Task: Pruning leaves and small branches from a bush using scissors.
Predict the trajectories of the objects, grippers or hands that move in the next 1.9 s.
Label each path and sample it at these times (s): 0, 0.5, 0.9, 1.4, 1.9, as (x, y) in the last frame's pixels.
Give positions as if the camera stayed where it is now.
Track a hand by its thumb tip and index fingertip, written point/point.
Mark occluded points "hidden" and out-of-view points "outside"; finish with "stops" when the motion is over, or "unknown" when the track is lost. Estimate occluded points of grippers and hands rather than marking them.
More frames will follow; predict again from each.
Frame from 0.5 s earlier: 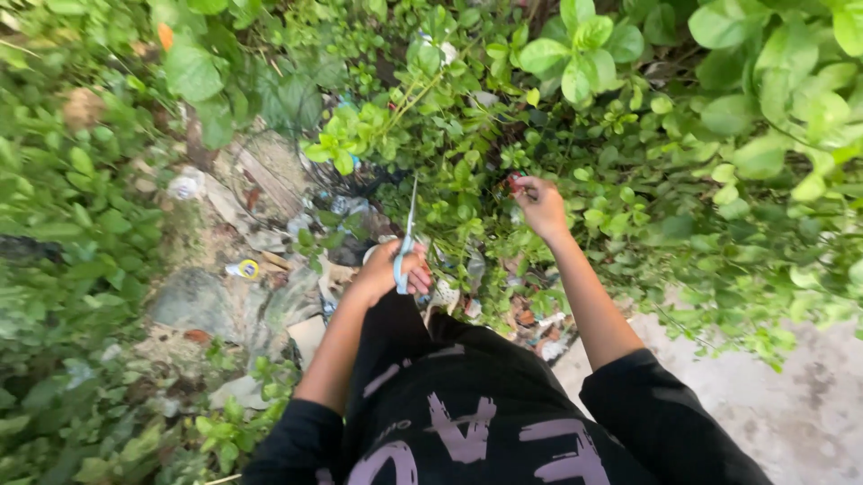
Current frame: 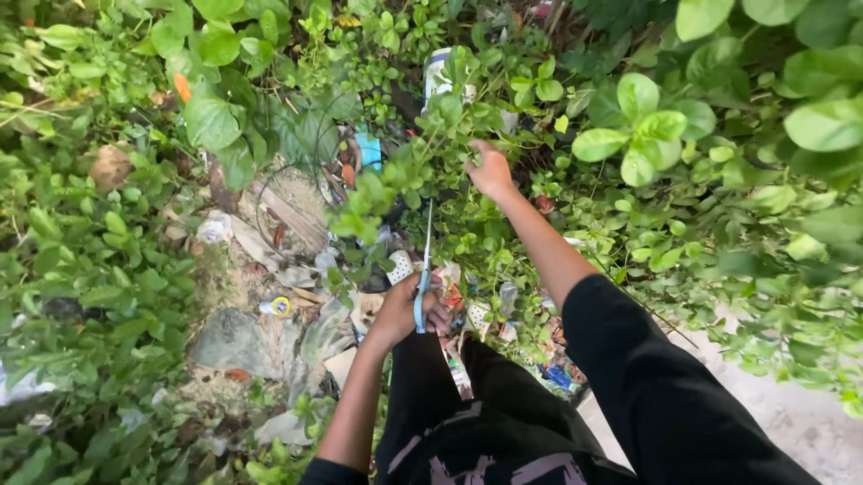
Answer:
blue-handled scissors: (425, 273) (444, 245) (442, 251) (439, 274) (415, 269)
leafy green branch: (411, 168) (423, 187) (455, 165) (434, 185) (429, 183)
left hand: (434, 295)/(439, 283) (451, 265)/(457, 254) (447, 262)/(457, 263) (452, 300)/(447, 282) (432, 267)/(430, 268)
right hand: (465, 160)/(470, 141) (467, 173)/(476, 168) (469, 192)/(467, 190) (517, 236)/(511, 232) (608, 269)/(595, 268)

